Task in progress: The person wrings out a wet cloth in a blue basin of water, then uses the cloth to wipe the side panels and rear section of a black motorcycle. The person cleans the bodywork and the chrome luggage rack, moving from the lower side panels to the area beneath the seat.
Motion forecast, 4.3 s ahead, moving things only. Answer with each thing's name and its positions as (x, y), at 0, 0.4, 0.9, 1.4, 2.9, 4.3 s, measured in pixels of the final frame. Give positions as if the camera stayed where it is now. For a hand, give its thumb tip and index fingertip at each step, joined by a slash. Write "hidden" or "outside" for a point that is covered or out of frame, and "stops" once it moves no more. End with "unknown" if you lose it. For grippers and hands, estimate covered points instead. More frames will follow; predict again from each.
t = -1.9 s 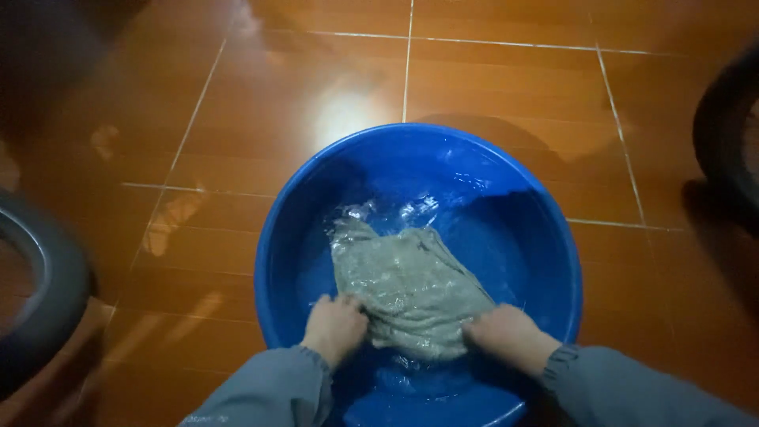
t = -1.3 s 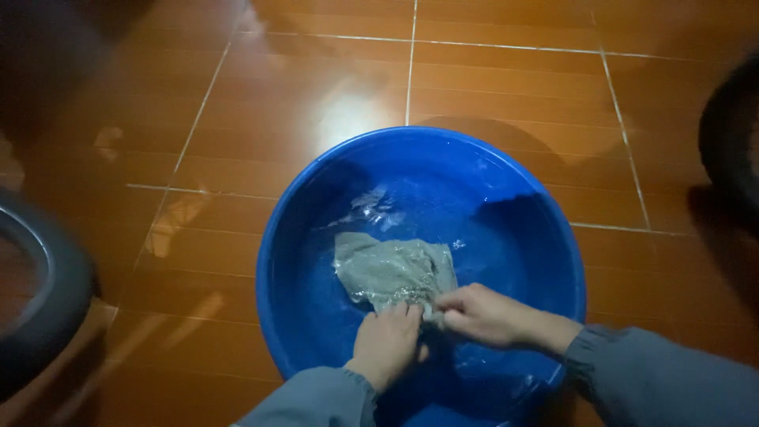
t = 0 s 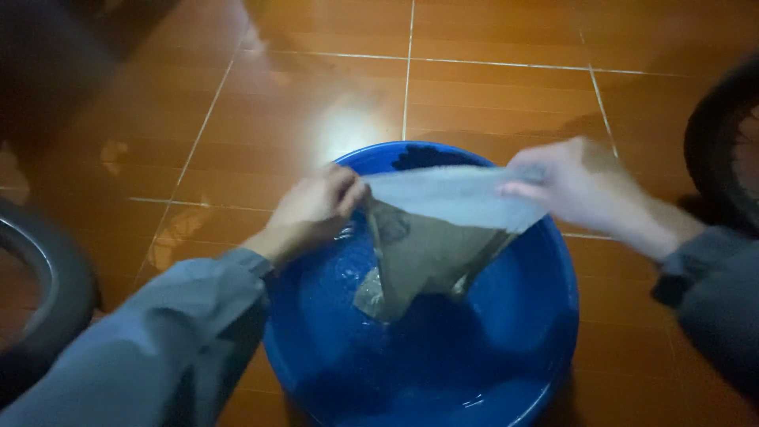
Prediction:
light gray cloth: (439, 231) (444, 136) (412, 282) (414, 279) (514, 319) (494, 275)
left hand: (364, 184)/(356, 197) (354, 79)/(342, 107) (369, 338)/(375, 328) (358, 330)/(351, 335) (559, 242)/(535, 191) (449, 355)/(454, 310)
right hand: (501, 190)/(508, 188) (567, 74)/(576, 89) (470, 352)/(466, 347) (475, 348)/(470, 342) (698, 185)/(664, 166) (550, 273)/(530, 227)

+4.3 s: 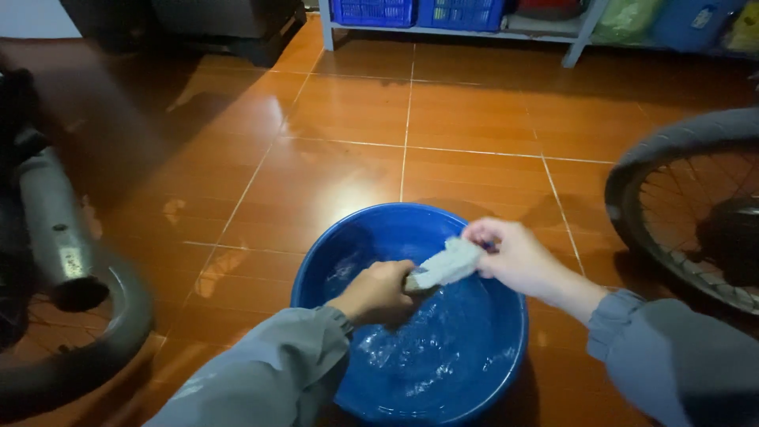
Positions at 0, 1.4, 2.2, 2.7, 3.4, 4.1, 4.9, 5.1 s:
light gray cloth: (444, 266) (421, 301) (409, 286) (426, 294) (414, 283) (420, 276) stops
left hand: (419, 312)/(423, 291) (430, 283)/(442, 261) (417, 309)/(403, 311) (414, 278)/(436, 256) (409, 291)/(406, 283) (394, 281)/(408, 254) (404, 275)/(403, 272) (406, 286)/(409, 288)
right hand: (472, 262)/(461, 238) (408, 296)/(411, 299) (423, 288)/(416, 279) (423, 307)/(419, 303) (421, 282)/(428, 287) (419, 303)/(427, 296) (412, 284)/(421, 288) (415, 277)/(426, 281)

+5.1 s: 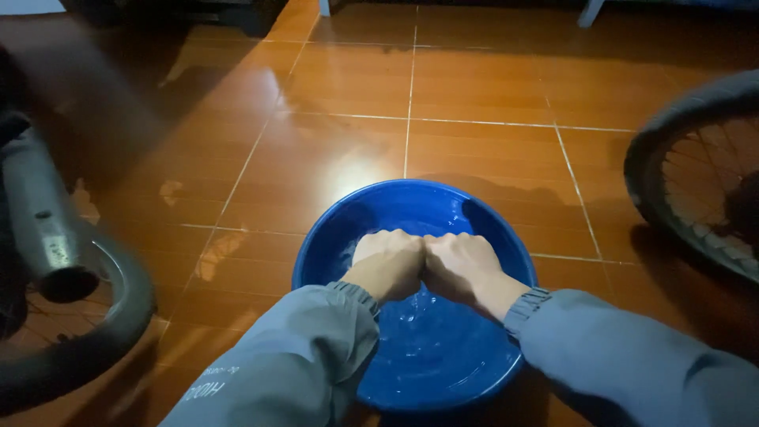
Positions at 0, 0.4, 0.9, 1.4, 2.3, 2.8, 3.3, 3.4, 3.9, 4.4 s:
light gray cloth: (423, 261) (423, 255) (427, 250) (447, 252) (428, 252) (394, 256) (428, 253) (435, 250) (438, 247) (411, 258)
left hand: (413, 271)/(417, 274) (425, 273)/(419, 266) (437, 269)/(428, 263) (419, 219)/(413, 251) (427, 241)/(424, 261) (405, 254)/(381, 244) (430, 248)/(420, 240) (420, 235)/(403, 240) (406, 279)/(406, 273) (430, 248)/(408, 236)
right hand: (423, 262)/(436, 266) (440, 241)/(442, 251) (454, 243)/(453, 246) (471, 253)/(472, 250) (418, 286)/(423, 235) (449, 298)/(451, 293) (423, 289)/(436, 273) (431, 282)/(449, 269) (435, 272)/(454, 259) (426, 301)/(425, 277)

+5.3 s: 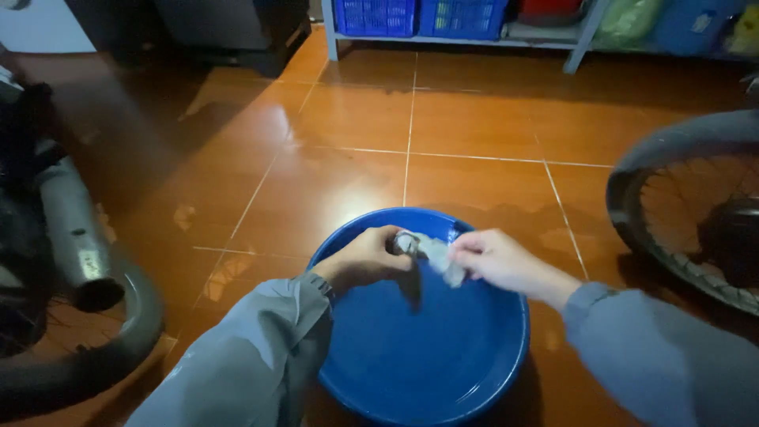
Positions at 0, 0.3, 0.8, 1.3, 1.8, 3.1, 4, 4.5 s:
light gray cloth: (429, 256) (458, 217) (442, 210) (440, 204) (452, 210) (425, 205) (458, 209) (489, 153)
left hand: (420, 265)/(414, 241) (412, 272)/(420, 232) (419, 219)/(427, 232) (403, 179)/(423, 191) (408, 173)/(424, 191) (387, 138)/(377, 137) (385, 179)/(346, 132) (478, 233)/(440, 178)
right hand: (452, 259)/(444, 262) (493, 198)/(483, 198) (462, 214)/(455, 222) (474, 196)/(464, 191) (460, 193)/(457, 188) (506, 178)/(509, 141) (526, 161)/(589, 92) (508, 145)/(618, 63)

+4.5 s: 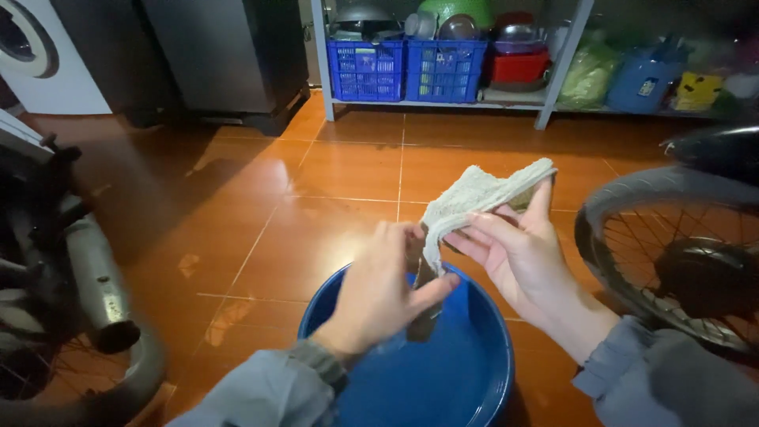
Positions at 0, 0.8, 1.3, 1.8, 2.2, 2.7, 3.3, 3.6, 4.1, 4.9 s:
light gray cloth: (457, 219) (445, 256) (415, 300) (423, 280) (405, 289) (429, 270) (449, 277) (434, 262) (430, 271) (408, 298)
left hand: (452, 281)/(421, 238) (434, 208)/(430, 235) (421, 271)/(406, 247) (396, 274)/(392, 263) (353, 211)/(345, 229) (338, 214)/(293, 242) (364, 238)/(398, 246) (399, 241)/(403, 239) (413, 171)/(416, 180) (347, 230)/(342, 211)
right hand: (469, 215)/(543, 156) (461, 238)/(499, 199) (444, 230)/(440, 243) (474, 224)/(465, 223) (512, 188)/(494, 209) (540, 188)/(521, 211) (552, 167)/(524, 151) (523, 196)/(520, 190) (514, 236)/(443, 271) (492, 233)/(483, 233)

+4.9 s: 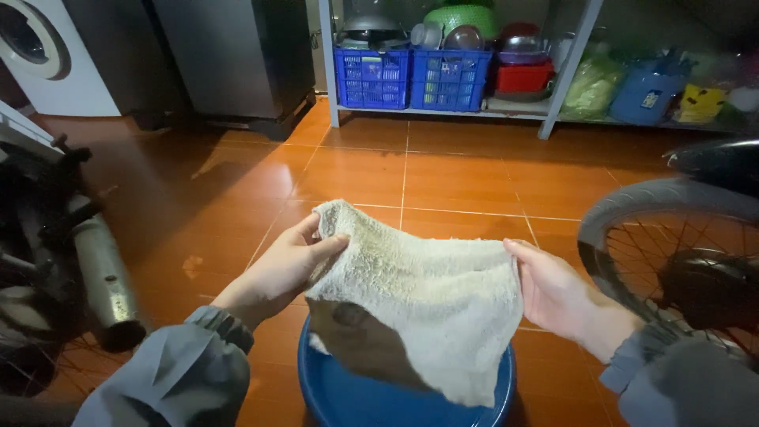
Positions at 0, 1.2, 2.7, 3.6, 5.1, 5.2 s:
light gray cloth: (415, 302) (416, 227) (425, 246) (411, 264) (424, 302) (436, 310)
left hand: (357, 234)/(351, 216) (333, 193)/(315, 132) (321, 199)/(322, 194) (302, 197)/(303, 197) (395, 243)/(394, 239) (424, 258)/(429, 254)
right hand: (498, 240)/(489, 240) (538, 205)/(580, 172) (552, 204)/(537, 192) (529, 219)/(527, 197) (467, 254)/(469, 249) (449, 265)/(447, 256)

